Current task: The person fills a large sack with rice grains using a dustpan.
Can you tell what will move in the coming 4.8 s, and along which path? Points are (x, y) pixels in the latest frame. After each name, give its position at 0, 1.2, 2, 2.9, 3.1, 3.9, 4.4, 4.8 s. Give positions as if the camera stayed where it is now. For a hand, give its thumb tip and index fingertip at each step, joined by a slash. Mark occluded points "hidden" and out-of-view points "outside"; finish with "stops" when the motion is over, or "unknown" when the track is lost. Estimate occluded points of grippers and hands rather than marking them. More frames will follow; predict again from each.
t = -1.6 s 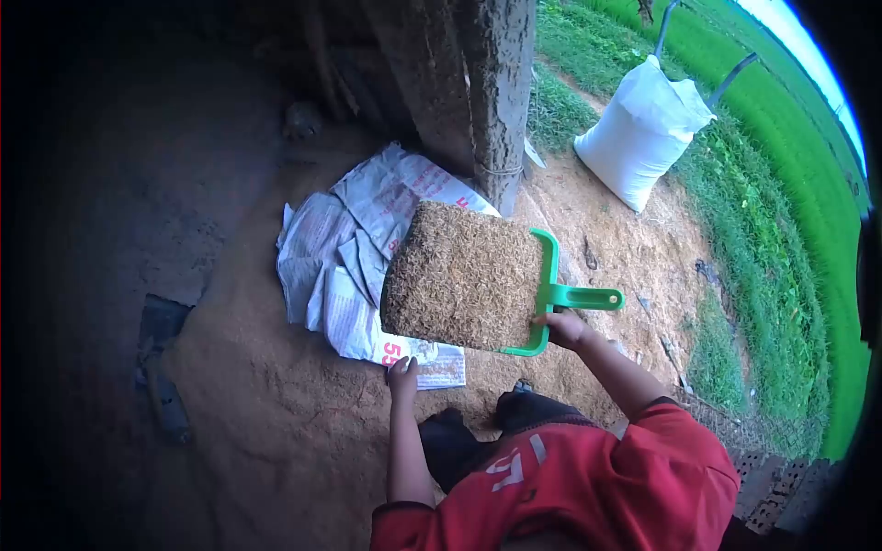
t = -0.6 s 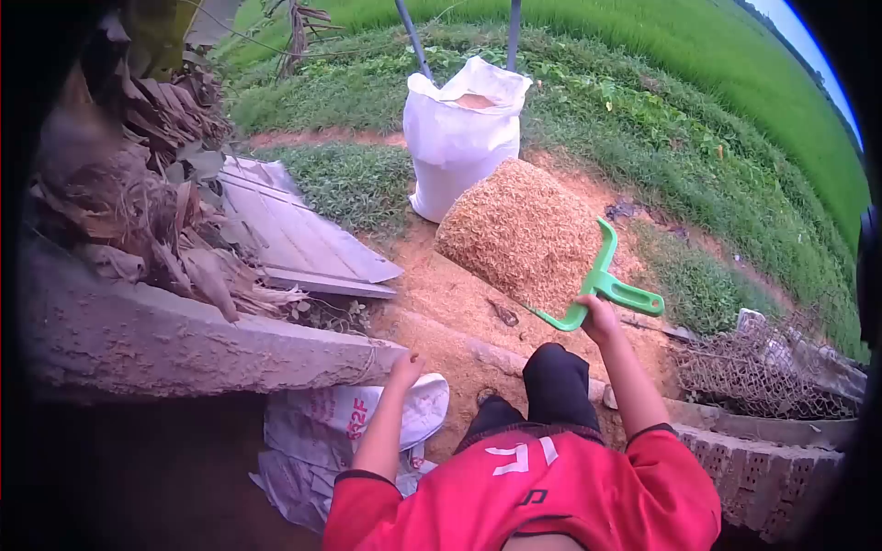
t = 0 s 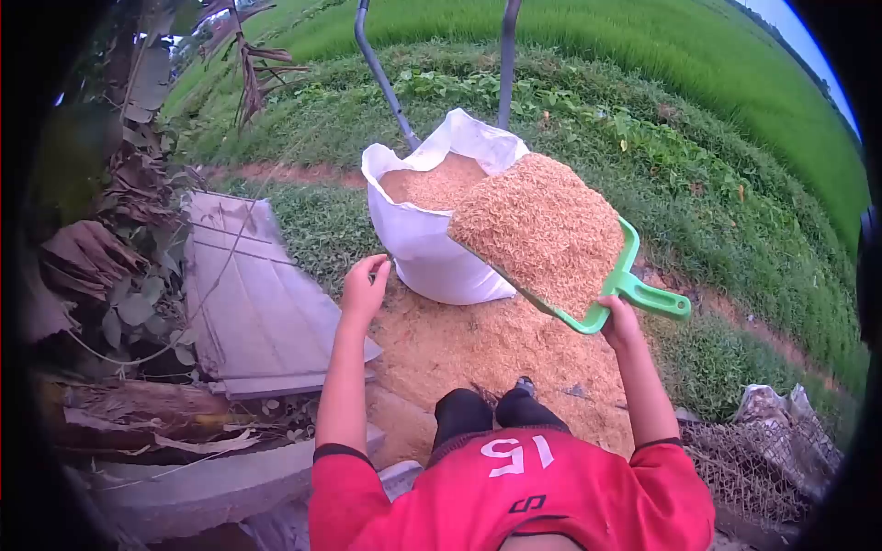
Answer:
green plastic dustpan: (551, 251) (460, 156) (452, 101) (434, 106) (445, 107) (442, 278) (432, 524) outside
left hand: (387, 267)/(384, 260) (370, 115)/(365, 123) (358, 120)/(353, 126) (362, 127)/(358, 131) (361, 126)/(357, 129) (435, 368)/(428, 367) (481, 522)/(481, 507) outside
right hand: (601, 300)/(602, 289) (498, 154)/(508, 154) (460, 107)/(468, 107) (454, 106)/(460, 104) (471, 106)/(480, 108) (506, 246)/(494, 240) (467, 494)/(456, 487) (468, 539)/(466, 534)

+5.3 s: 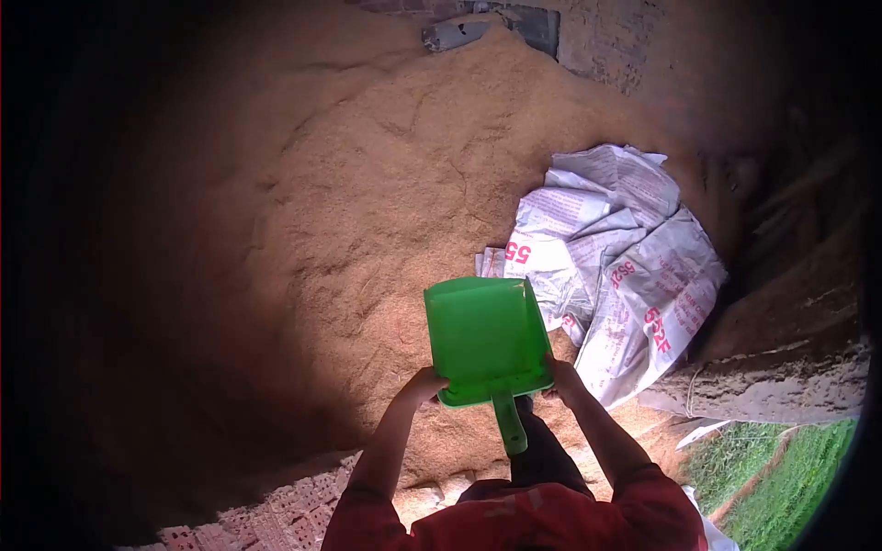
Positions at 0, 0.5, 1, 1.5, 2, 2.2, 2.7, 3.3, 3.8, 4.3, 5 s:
green plastic dustpan: (487, 340) (457, 191) (482, 167) (494, 118) (499, 114) (499, 121) (500, 117) (500, 97) (502, 123) (589, 260) outside
left hand: (452, 380)/(453, 377) (425, 209)/(427, 221) (458, 167)/(459, 174) (476, 113)/(476, 116) (478, 113)/(479, 117) (480, 122)/(480, 124) (483, 125)/(482, 127) (443, 115)/(445, 122) (437, 135)/(439, 140) (504, 193)/(505, 197) (591, 402)/(598, 383)
right hand: (546, 353)/(539, 372) (498, 202)/(496, 220) (504, 179)/(509, 187) (516, 112)/(521, 122) (521, 102)/(522, 113) (526, 118)/(519, 124) (494, 128)/(495, 132) (493, 121)/(497, 122) (491, 160)/(501, 161) (551, 321)/(556, 321) outside

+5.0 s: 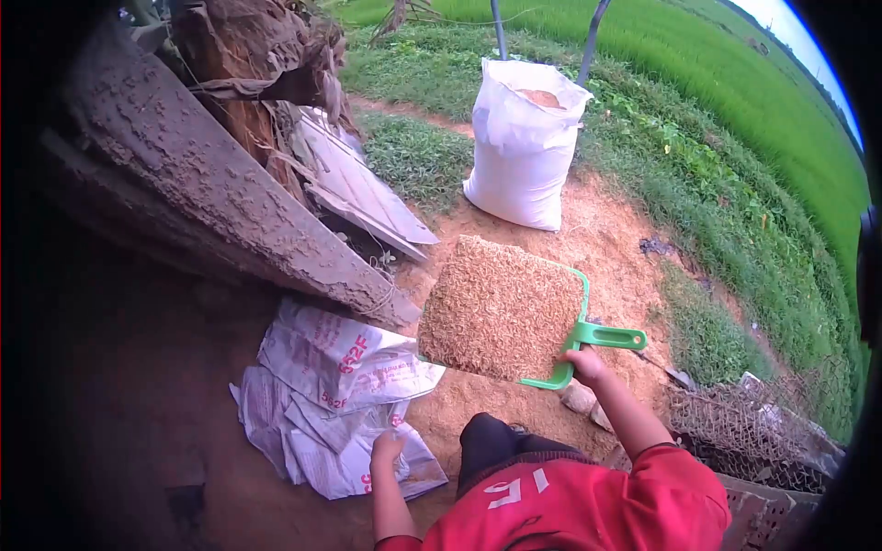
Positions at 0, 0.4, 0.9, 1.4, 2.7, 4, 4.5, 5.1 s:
green plastic dustpan: (514, 315) (578, 204) (601, 100) (580, 74) (544, 42) (527, 57) (547, 47) (551, 80)
left hand: (407, 436)/(395, 431) (465, 260)/(453, 251) (523, 102)/(530, 90) (526, 96)/(526, 97) (526, 84)/(526, 85) (527, 87)/(525, 85) (533, 87)/(531, 87) (581, 134)/(562, 131)
right hand: (561, 357)/(558, 350) (613, 246)/(616, 239) (628, 124)/(628, 125) (605, 85)/(605, 87) (551, 42)/(551, 41) (548, 56)/(542, 53) (570, 49)/(563, 41) (586, 85)/(580, 86)

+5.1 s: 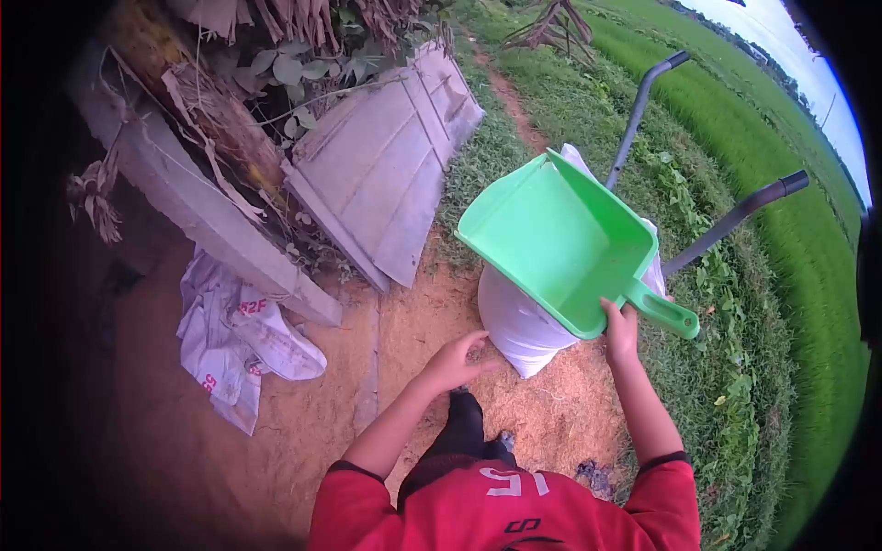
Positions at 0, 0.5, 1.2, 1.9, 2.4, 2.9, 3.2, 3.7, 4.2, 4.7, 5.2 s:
green plastic dustpan: (562, 245) (288, 380) (200, 421) (151, 423) (161, 375) (159, 334) (164, 345) (158, 331) (142, 335) (125, 352) (124, 378)
left hand: (493, 362)/(485, 331) (311, 423)/(308, 418) (213, 455)/(216, 452) (158, 443)/(163, 443) (157, 392)/(160, 394) (152, 342)/(156, 346) (159, 355)/(163, 360) (153, 342)/(155, 343) (140, 353)/(143, 354) (119, 387)/(124, 389) (135, 428)/(138, 432)
right hand: (606, 300)/(607, 290) (324, 404)/(329, 393) (201, 395)/(215, 400) (149, 397)/(157, 402) (167, 369)/(171, 366) (163, 319)/(167, 321) (166, 331)/(171, 333) (161, 316)/(166, 318) (139, 353)/(145, 350) (130, 373)/(132, 370) (127, 405)/(130, 403)

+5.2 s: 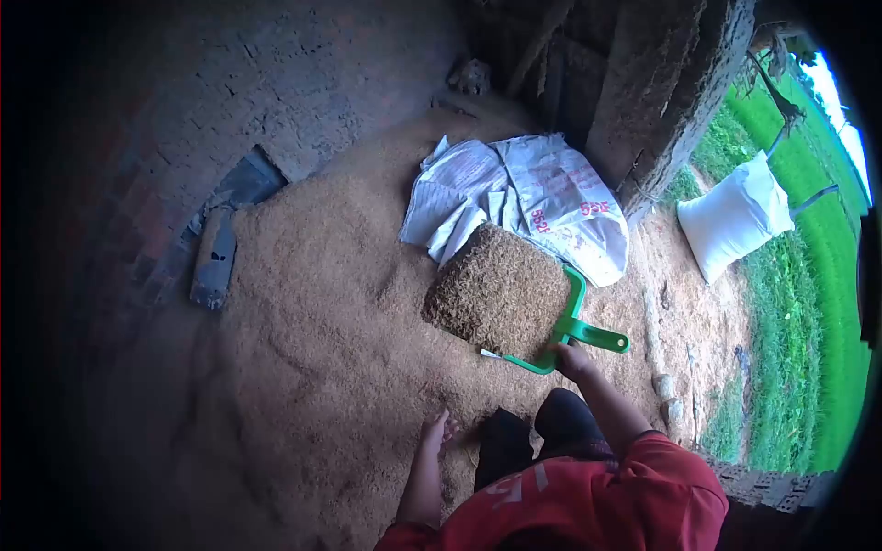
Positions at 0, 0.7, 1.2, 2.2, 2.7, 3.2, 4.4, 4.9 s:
green plastic dustpan: (510, 300) (779, 310) (799, 286) (821, 233) (816, 200) (815, 175) (826, 169) (829, 168)
left hand: (446, 412)/(448, 417) (618, 309)/(617, 321) (678, 270)/(671, 277) (785, 212)/(787, 202) (781, 199)/(780, 197) (784, 198)/(783, 199) (791, 213)/(790, 214) (790, 214)/(790, 215)
right hand: (553, 344)/(550, 339) (726, 360)/(721, 352) (768, 343)/(767, 342) (807, 276)/(806, 277) (809, 239)/(808, 240) (799, 204)/(797, 203) (804, 188)/(804, 187) (807, 185)/(807, 183)

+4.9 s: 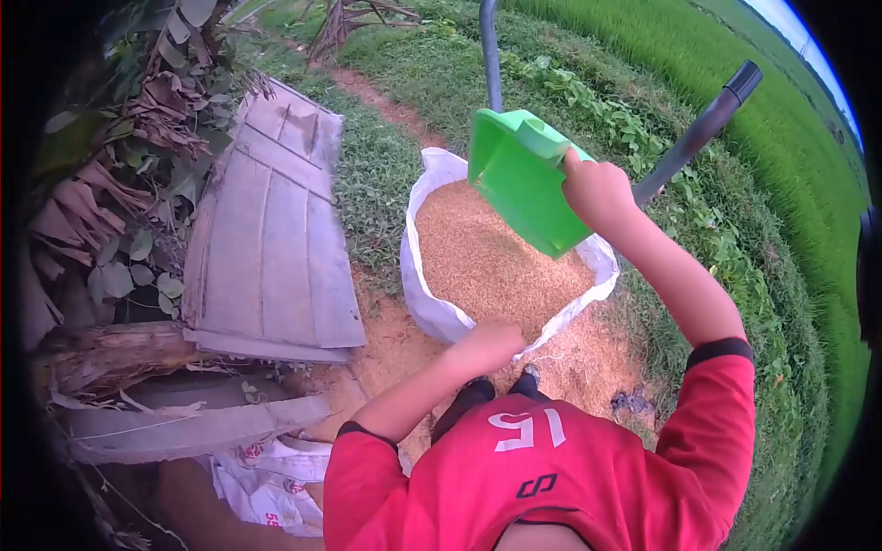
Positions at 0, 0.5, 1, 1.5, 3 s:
green plastic dustpan: (532, 179) (414, 268) outside outside (321, 547)
left hand: (508, 353)/(510, 351) (519, 364)/(519, 352) (393, 468)/(403, 454) (363, 523)/(367, 520) (471, 370)/(433, 363)
right hand: (577, 181)/(578, 167) (588, 173)/(582, 160) (389, 439)/(385, 423) (374, 526)/(361, 509) (642, 414)/(639, 401)

